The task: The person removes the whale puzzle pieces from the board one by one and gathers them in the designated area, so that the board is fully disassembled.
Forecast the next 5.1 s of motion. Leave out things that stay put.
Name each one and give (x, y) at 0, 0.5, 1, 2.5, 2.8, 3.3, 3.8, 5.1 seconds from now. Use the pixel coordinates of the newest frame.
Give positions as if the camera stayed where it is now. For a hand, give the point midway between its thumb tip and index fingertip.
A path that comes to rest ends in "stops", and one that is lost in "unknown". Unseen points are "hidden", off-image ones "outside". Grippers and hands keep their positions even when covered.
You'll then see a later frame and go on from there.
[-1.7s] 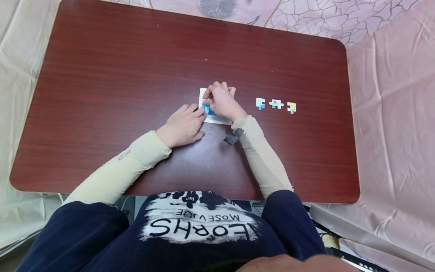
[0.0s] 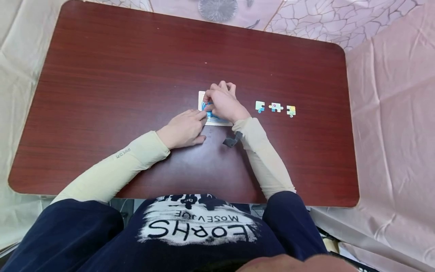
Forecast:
blue and white whale-tail puzzle piece: (205, 107) (204, 106) (204, 105) (260, 106) (270, 117) (260, 122) stops
right hand: (211, 108) (210, 107) (210, 106) (262, 102) (275, 114) (269, 119) (269, 119) (221, 105)

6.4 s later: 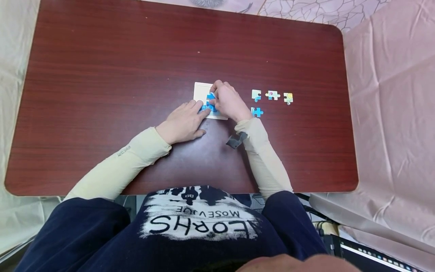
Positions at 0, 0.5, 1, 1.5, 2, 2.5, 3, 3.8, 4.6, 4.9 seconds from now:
blue whale-body puzzle piece: (211, 97) (211, 98) (212, 98) (217, 96) (258, 83) (279, 112) (277, 112) stops
right hand: (217, 97) (217, 98) (217, 99) (219, 97) (263, 82) (285, 107) (281, 108) (281, 105) (261, 97) (230, 98)

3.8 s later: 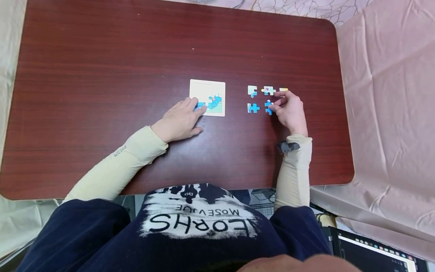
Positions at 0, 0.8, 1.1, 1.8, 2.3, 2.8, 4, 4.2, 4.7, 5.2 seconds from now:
blue and white whale-face puzzle piece: (217, 98) (217, 98) (217, 98) (217, 99) (217, 98) (217, 98) (280, 97) (283, 107) (283, 110) (284, 110)
right hand: (276, 101) (255, 93) (224, 95) (220, 99) (221, 98) (221, 99) (287, 92) (291, 102) (292, 108) (293, 109)

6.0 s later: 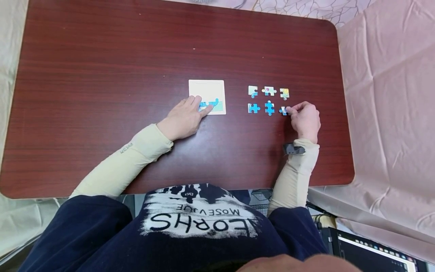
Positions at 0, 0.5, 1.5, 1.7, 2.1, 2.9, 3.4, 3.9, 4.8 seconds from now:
left hand: (210, 111) (209, 111) (207, 119) (207, 119) (202, 118) (198, 118) (197, 119) (199, 117) (203, 116)
right hand: (294, 109) (294, 110) (206, 102) (204, 102) (204, 104) (203, 105) (201, 105) (204, 104) (206, 104)

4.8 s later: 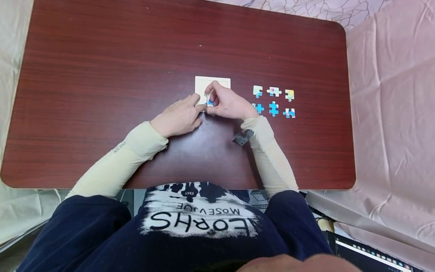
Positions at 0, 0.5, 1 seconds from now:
blue and green corner puzzle piece: (210, 100) (211, 100) (222, 95)
right hand: (211, 103) (211, 104) (220, 98)

